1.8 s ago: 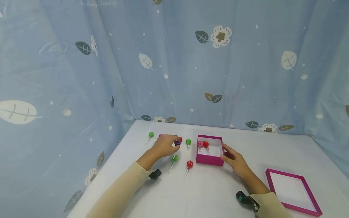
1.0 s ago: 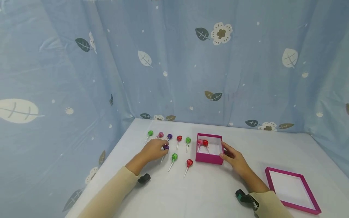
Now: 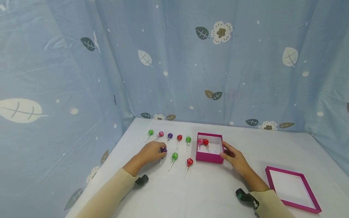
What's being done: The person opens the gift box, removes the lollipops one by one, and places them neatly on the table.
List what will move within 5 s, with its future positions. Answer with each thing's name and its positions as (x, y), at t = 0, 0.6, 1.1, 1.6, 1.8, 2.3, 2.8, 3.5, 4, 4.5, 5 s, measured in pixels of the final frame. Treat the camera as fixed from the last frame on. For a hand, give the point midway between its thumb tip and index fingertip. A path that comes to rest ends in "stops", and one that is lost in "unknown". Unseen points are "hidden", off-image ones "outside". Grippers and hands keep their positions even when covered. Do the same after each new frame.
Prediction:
left hand: (165, 153) (165, 153) (166, 149) (177, 143) (184, 142) (198, 138) (205, 139) (209, 142) (207, 147) stops

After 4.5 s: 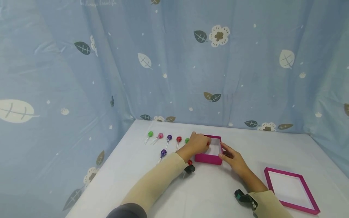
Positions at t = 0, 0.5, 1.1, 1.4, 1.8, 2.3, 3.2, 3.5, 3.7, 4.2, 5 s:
red lollipop: (209, 144) (208, 146) (208, 140) (207, 138) (202, 137) (194, 138) (169, 140) (163, 142) (159, 143) (154, 146) (153, 148)
left hand: (208, 147) (208, 148) (210, 143) (208, 139) (203, 138) (195, 140) (169, 142) (163, 144) (159, 145) (154, 147) (153, 149)

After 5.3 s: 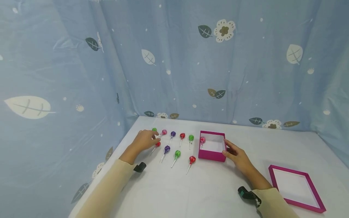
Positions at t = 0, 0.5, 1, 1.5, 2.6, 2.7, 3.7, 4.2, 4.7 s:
pink lollipop: (203, 140) (203, 140) (203, 140) (203, 140) hidden hidden (208, 141) (208, 134) (202, 130)
left hand: (158, 139) (175, 134) (195, 134) (204, 134) (206, 139) (207, 139) (208, 142) (209, 135) (203, 131)

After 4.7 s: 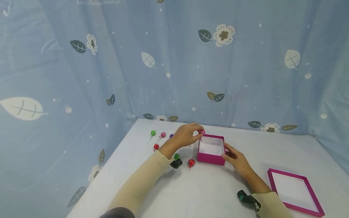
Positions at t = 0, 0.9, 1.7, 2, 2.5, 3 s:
pink lollipop: (202, 133) (181, 136) (155, 134) (148, 138) (145, 145) (145, 148)
left hand: (203, 135) (181, 137) (155, 135) (147, 138) (145, 146) (144, 148)

